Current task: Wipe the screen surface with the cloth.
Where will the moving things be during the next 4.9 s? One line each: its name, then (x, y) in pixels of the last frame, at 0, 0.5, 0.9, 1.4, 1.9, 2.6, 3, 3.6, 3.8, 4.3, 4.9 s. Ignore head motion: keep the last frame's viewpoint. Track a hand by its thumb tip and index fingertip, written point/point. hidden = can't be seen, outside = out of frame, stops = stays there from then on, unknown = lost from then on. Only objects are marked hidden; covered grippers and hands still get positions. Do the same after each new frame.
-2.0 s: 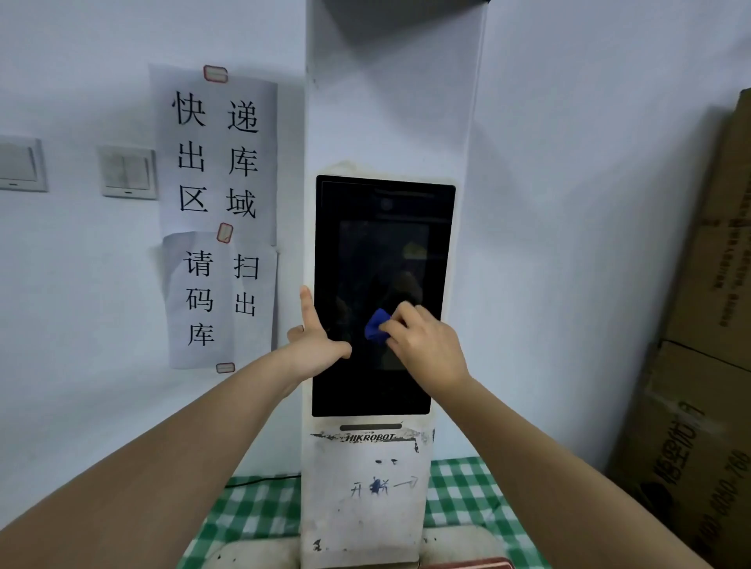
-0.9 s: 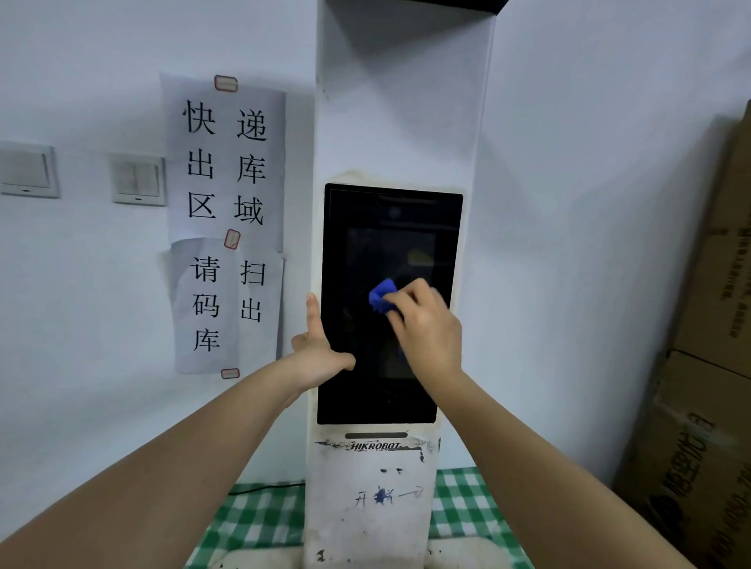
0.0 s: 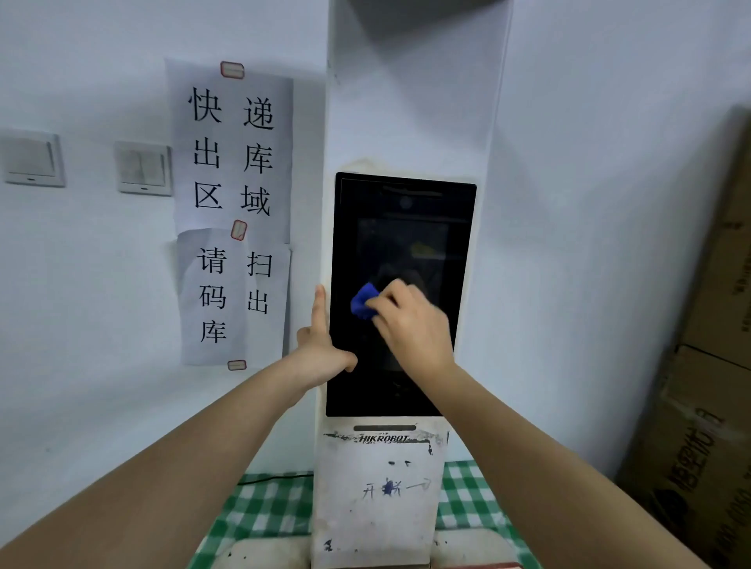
blue cloth: (364, 302) (349, 312) (339, 330) (330, 332) (326, 336) (344, 304) (337, 342) (337, 325) (330, 360) (323, 362) (344, 350)
left hand: (352, 362)/(318, 286) (342, 364)/(316, 295) (337, 364)/(318, 294) (335, 367)/(319, 297) (324, 358)/(320, 290) (301, 320)/(337, 263) (282, 316)/(337, 266) (285, 314)/(340, 266) (285, 314)/(340, 266) (286, 312)/(340, 266) (294, 331)/(335, 278)
right hand: (381, 315)/(377, 304) (370, 324)/(364, 312) (359, 346)/(354, 336) (355, 348)/(348, 338) (356, 353)/(345, 343) (363, 320)/(359, 308) (363, 350)/(355, 342) (363, 339)/(356, 331) (362, 375)/(351, 366) (353, 381)/(344, 368) (371, 367)/(361, 355)

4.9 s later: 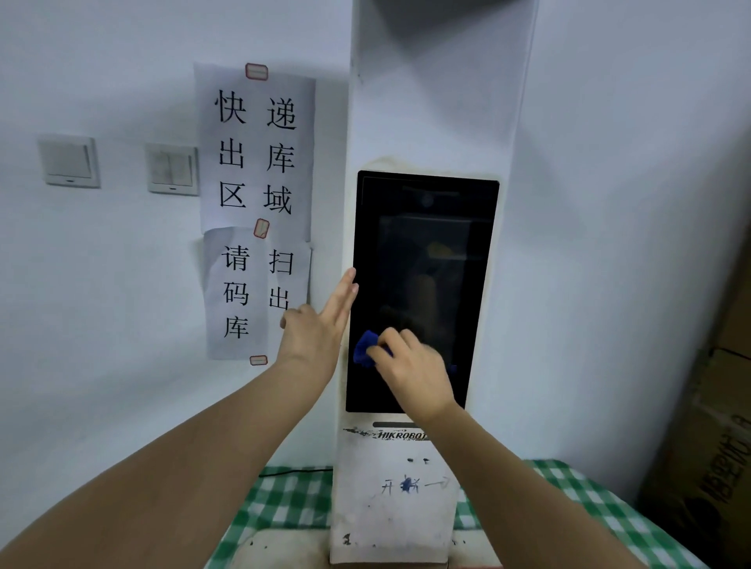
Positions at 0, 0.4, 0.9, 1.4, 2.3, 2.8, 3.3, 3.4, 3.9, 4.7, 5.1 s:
blue cloth: (365, 348) (387, 330) (394, 355) (409, 351) (433, 354) (455, 339) (469, 341) (472, 327) (472, 335) (439, 388) (439, 366)
left hand: (317, 329)/(358, 276) (322, 338)/(357, 277) (327, 344)/(360, 281) (334, 348)/(358, 283) (340, 348)/(357, 281) (341, 349)/(357, 282) stops
right hand: (392, 365)/(382, 353) (407, 348)/(402, 336) (426, 366)/(413, 357) (444, 356)/(432, 353) (463, 364)/(454, 356) (479, 353)/(472, 344) (486, 353)/(483, 347) (484, 341)/(482, 332) (481, 350)/(478, 339) (457, 404)/(451, 396) (454, 381)/(449, 372)

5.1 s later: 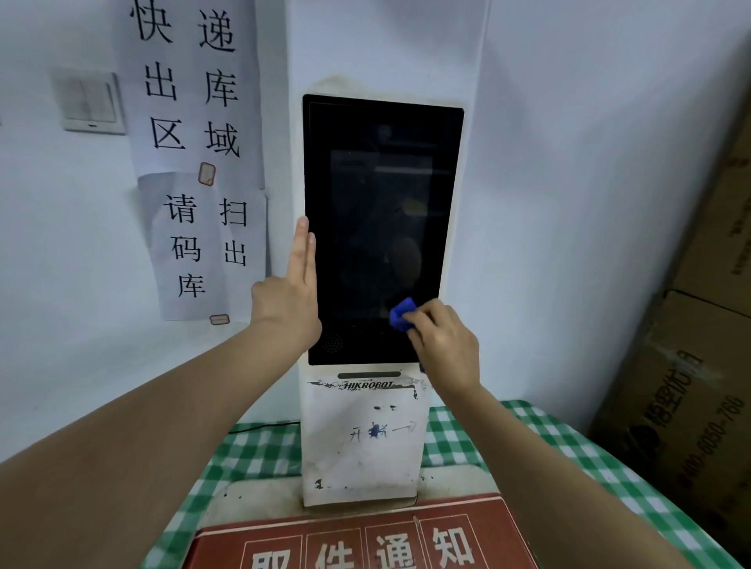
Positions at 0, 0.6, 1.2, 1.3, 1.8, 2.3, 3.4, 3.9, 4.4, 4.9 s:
blue cloth: (402, 314) (370, 334) (362, 316) (369, 284) (357, 277) (331, 298) (308, 296) (298, 307) (299, 319) (300, 345)
left hand: (301, 304)/(308, 228) (302, 306)/(309, 228) (297, 306)/(309, 227) (301, 306)/(311, 227) (287, 325)/(312, 258) (289, 328)/(306, 259) (298, 365)/(316, 333) (289, 374)/(286, 328) (290, 379)/(287, 341) (277, 383)/(269, 352)
right hand: (417, 329)/(412, 320) (394, 346)/(385, 338) (381, 328)/(376, 320) (384, 297)/(380, 289) (368, 290)/(366, 281) (348, 311)/(345, 302) (334, 312)/(324, 301) (328, 327)/(315, 312) (330, 339)/(315, 324) (329, 358)/(317, 347)

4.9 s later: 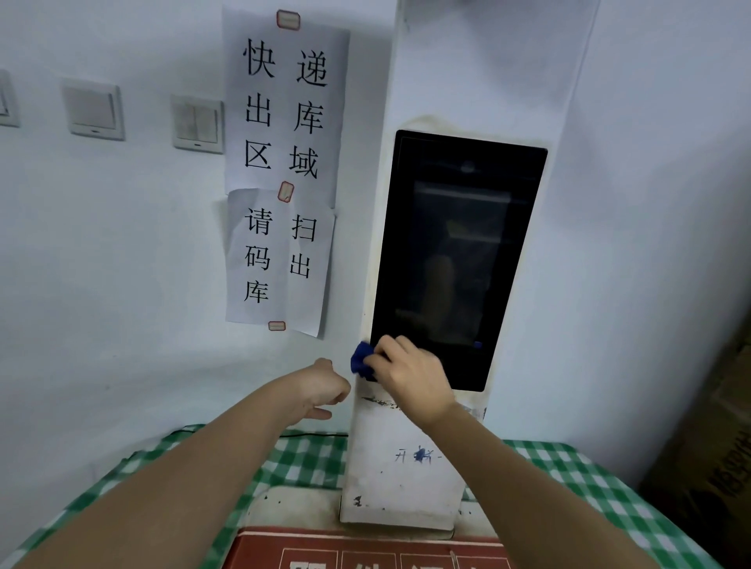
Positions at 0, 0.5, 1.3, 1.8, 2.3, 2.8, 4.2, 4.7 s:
blue cloth: (361, 359) (359, 377) (372, 348) (383, 346) (389, 340) (409, 335) (414, 386) (426, 384)
left hand: (339, 393)/(329, 362) (340, 396)/(331, 370) (355, 392)/(346, 368) (365, 390)/(349, 348) (374, 394)/(360, 346) (381, 394)/(362, 353) (384, 394)/(354, 345) (385, 393)/(354, 346)
right hand: (387, 374)/(378, 363) (386, 389)/(377, 382) (400, 370)/(386, 356) (413, 370)/(398, 353) (415, 357)/(403, 344) (427, 353)/(419, 342) (437, 408)/(429, 392) (448, 404)/(440, 391)

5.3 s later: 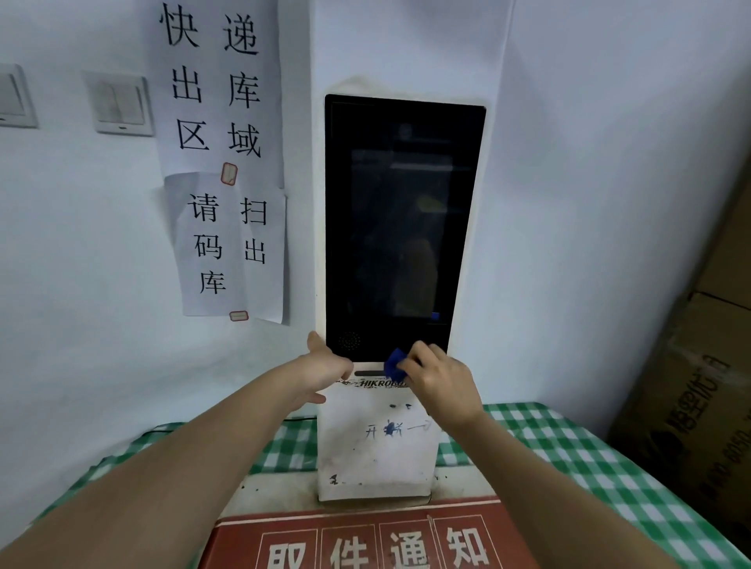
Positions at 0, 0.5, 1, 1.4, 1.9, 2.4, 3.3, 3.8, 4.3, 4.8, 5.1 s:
blue cloth: (395, 365) (414, 373) (428, 376) (442, 357) (453, 349) (427, 358) (317, 380) (338, 365) (378, 334) (408, 316) (415, 353)
left hand: (343, 372)/(312, 330) (347, 372)/(318, 331) (348, 372)/(312, 329) (347, 372)/(315, 330) (347, 372)/(317, 331) (338, 380)/(313, 329) (296, 385)/(280, 354) (313, 382)/(292, 350) (331, 381)/(307, 342) (344, 370)/(308, 325) (351, 366)/(308, 325)
right hand: (418, 381)/(410, 369) (438, 390)/(430, 379) (446, 394)/(442, 382) (448, 370)/(448, 359) (457, 356)/(456, 350) (429, 372)/(432, 361) (345, 396)/(332, 384) (369, 380)/(356, 366) (398, 350)/(392, 338) (426, 331)/(420, 322) (447, 377)/(432, 359)

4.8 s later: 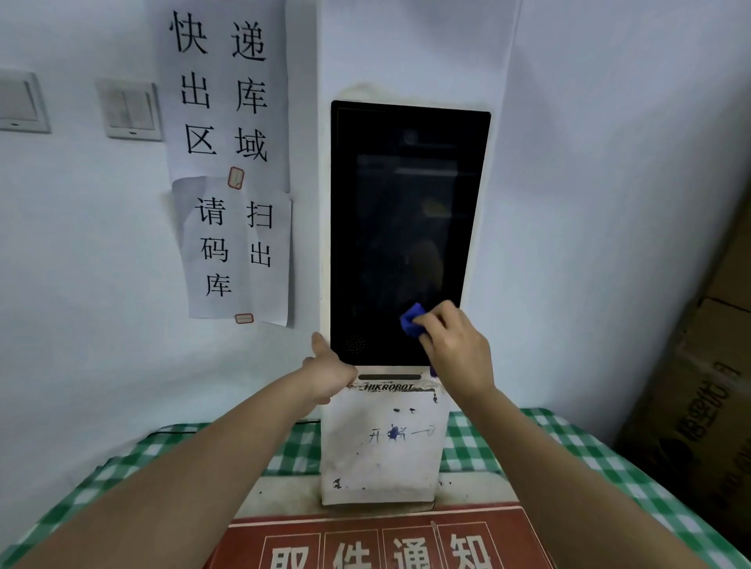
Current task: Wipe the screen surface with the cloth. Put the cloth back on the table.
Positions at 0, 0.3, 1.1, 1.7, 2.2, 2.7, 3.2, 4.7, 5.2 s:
blue cloth: (412, 320) (418, 358) (448, 341) (336, 328) (425, 330) (381, 329) (325, 334) (464, 515) outside
left hand: (347, 374)/(312, 329) (354, 370)/(311, 329) (356, 374)/(314, 331) (340, 383)/(320, 332) (340, 379)/(312, 331) (338, 351)/(319, 327) (312, 336)/(334, 347) (465, 514)/(466, 501) outside
right hand: (429, 336)/(424, 326) (451, 382)/(435, 363) (450, 338)/(453, 334) (348, 350)/(348, 337) (437, 345)/(435, 334) (392, 344)/(391, 336) (361, 353)/(342, 336) (444, 459)/(453, 468) (506, 551)/(499, 566)

